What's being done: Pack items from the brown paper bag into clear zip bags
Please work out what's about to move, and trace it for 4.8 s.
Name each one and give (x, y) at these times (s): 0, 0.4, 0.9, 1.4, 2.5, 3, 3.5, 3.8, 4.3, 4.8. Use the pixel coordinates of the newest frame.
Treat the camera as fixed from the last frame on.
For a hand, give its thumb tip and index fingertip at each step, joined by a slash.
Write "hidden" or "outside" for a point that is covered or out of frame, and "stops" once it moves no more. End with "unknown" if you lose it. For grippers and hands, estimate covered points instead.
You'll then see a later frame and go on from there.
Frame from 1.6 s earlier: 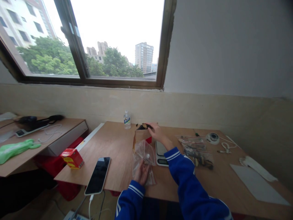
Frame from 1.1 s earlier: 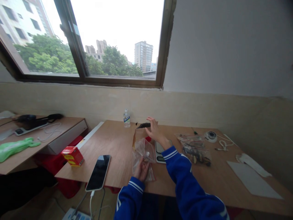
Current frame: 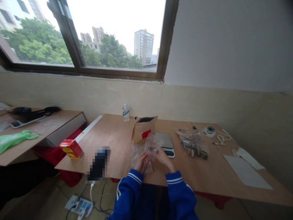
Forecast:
clear zip bag: (149, 149) (149, 146) (148, 144) (147, 144) (144, 155) (134, 162) (137, 162) (145, 161) stops
clear zip bag: (196, 150) (196, 150) (196, 150) (196, 150) (196, 150) (196, 150) (196, 150) (195, 147) (212, 170) (184, 172)
dried herb pieces: (152, 150) (152, 150) (161, 120) hidden hidden hidden hidden hidden hidden hidden
left hand: (148, 154)/(148, 151) (147, 153)/(147, 150) (146, 153)/(145, 149) (146, 153)/(145, 149) (140, 146)/(141, 151) (133, 151)/(132, 151) (133, 155)/(128, 148) (137, 155)/(134, 147) (136, 151)/(133, 145) (173, 169)/(173, 167)
right hand: (149, 152)/(149, 147) (149, 151)/(148, 147) (162, 123)/(160, 119) (159, 129)/(157, 125) (157, 139)/(155, 137) (151, 118)/(148, 115) (160, 122)/(160, 114) (191, 148)/(191, 142) (214, 168)/(213, 166) (185, 169)/(180, 163)

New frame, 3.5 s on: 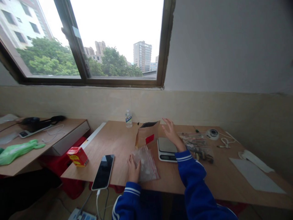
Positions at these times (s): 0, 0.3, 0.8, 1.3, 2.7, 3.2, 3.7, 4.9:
clear zip bag: (145, 163) (153, 161) (153, 161) (153, 161) (153, 161) (153, 161) (153, 161) hidden
clear zip bag: (201, 153) (200, 151) (220, 173) (190, 174) (165, 182) (170, 168) (164, 160) (150, 162)
left hand: (138, 161)/(132, 154) (142, 161)/(138, 153) (141, 157)/(138, 151) (179, 172)/(179, 171) (163, 170)/(160, 173) (161, 172)/(157, 177) (154, 158)/(158, 155) (152, 161)/(153, 159)
right hand: (163, 126)/(162, 119) (195, 152)/(195, 146) (222, 171)/(221, 170) (191, 172)/(185, 166) (161, 169)/(162, 176) (182, 161)/(181, 162) (170, 147)/(167, 148) (152, 160)/(149, 158)

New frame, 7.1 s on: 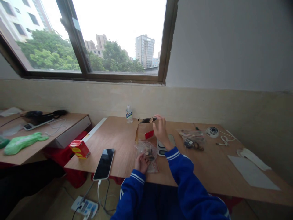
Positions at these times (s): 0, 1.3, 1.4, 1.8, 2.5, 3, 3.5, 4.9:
dried herb pieces: hidden (150, 152) (152, 151) (155, 147) (152, 116) hidden hidden hidden
left hand: (145, 154)/(147, 152) (145, 155)/(146, 151) (145, 154)/(145, 152) (144, 152)/(146, 148) (144, 153)/(145, 147) (144, 152)/(145, 147) (146, 160)/(143, 147) (146, 153)/(145, 148)
right hand: (154, 125)/(151, 120) (146, 156)/(144, 150) (146, 156)/(145, 151) (151, 151)/(150, 144) (150, 118)/(151, 113) (149, 124)/(147, 122) (149, 156)/(149, 156) (153, 152)/(155, 143)

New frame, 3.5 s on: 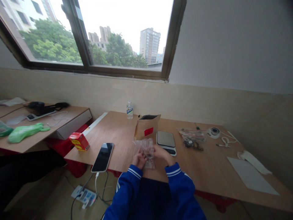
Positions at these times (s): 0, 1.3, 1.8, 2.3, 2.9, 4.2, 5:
dried herb pieces: hidden (146, 151) (145, 150) (147, 152) (150, 154) (150, 116) hidden
left hand: (144, 156)/(142, 143) (144, 150)/(143, 144) (143, 149)/(143, 144) (144, 150)/(143, 145) (145, 151)/(143, 147) (143, 148)/(144, 145) (144, 148)/(144, 145)
right hand: (147, 153)/(147, 153) (151, 149)/(154, 140) unknown

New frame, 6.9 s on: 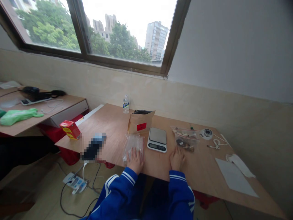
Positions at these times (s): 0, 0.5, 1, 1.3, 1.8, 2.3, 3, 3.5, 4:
clear zip bag: (186, 141) (185, 141) (178, 164) (165, 173) (147, 152) (149, 170) (147, 147) (138, 144) (137, 143)
left hand: (144, 158)/(144, 151) (146, 162)/(144, 147) (158, 169)/(157, 150) (159, 166)/(157, 170) (154, 162)/(153, 158) (148, 153)/(146, 160) (141, 144)/(150, 144) (135, 141)/(139, 139) (137, 142)/(140, 142)
right hand: (175, 152)/(176, 146) (175, 143)/(180, 140) (184, 164)/(184, 162) (179, 160)/(179, 159) (152, 156)/(151, 154) (154, 155)/(155, 160) (158, 146)/(162, 142) (144, 136)/(139, 134) (135, 143)/(134, 139)

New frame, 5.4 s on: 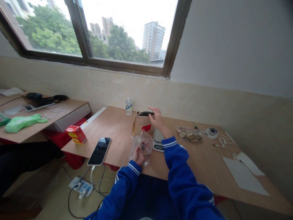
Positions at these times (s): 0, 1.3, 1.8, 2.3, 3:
dried herb pieces: hidden (144, 148) (153, 139) (159, 109) hidden
right hand: (151, 115)/(148, 109) (143, 156)/(140, 151) (148, 147)/(147, 139) (157, 110)/(159, 106) (154, 117)/(150, 117)

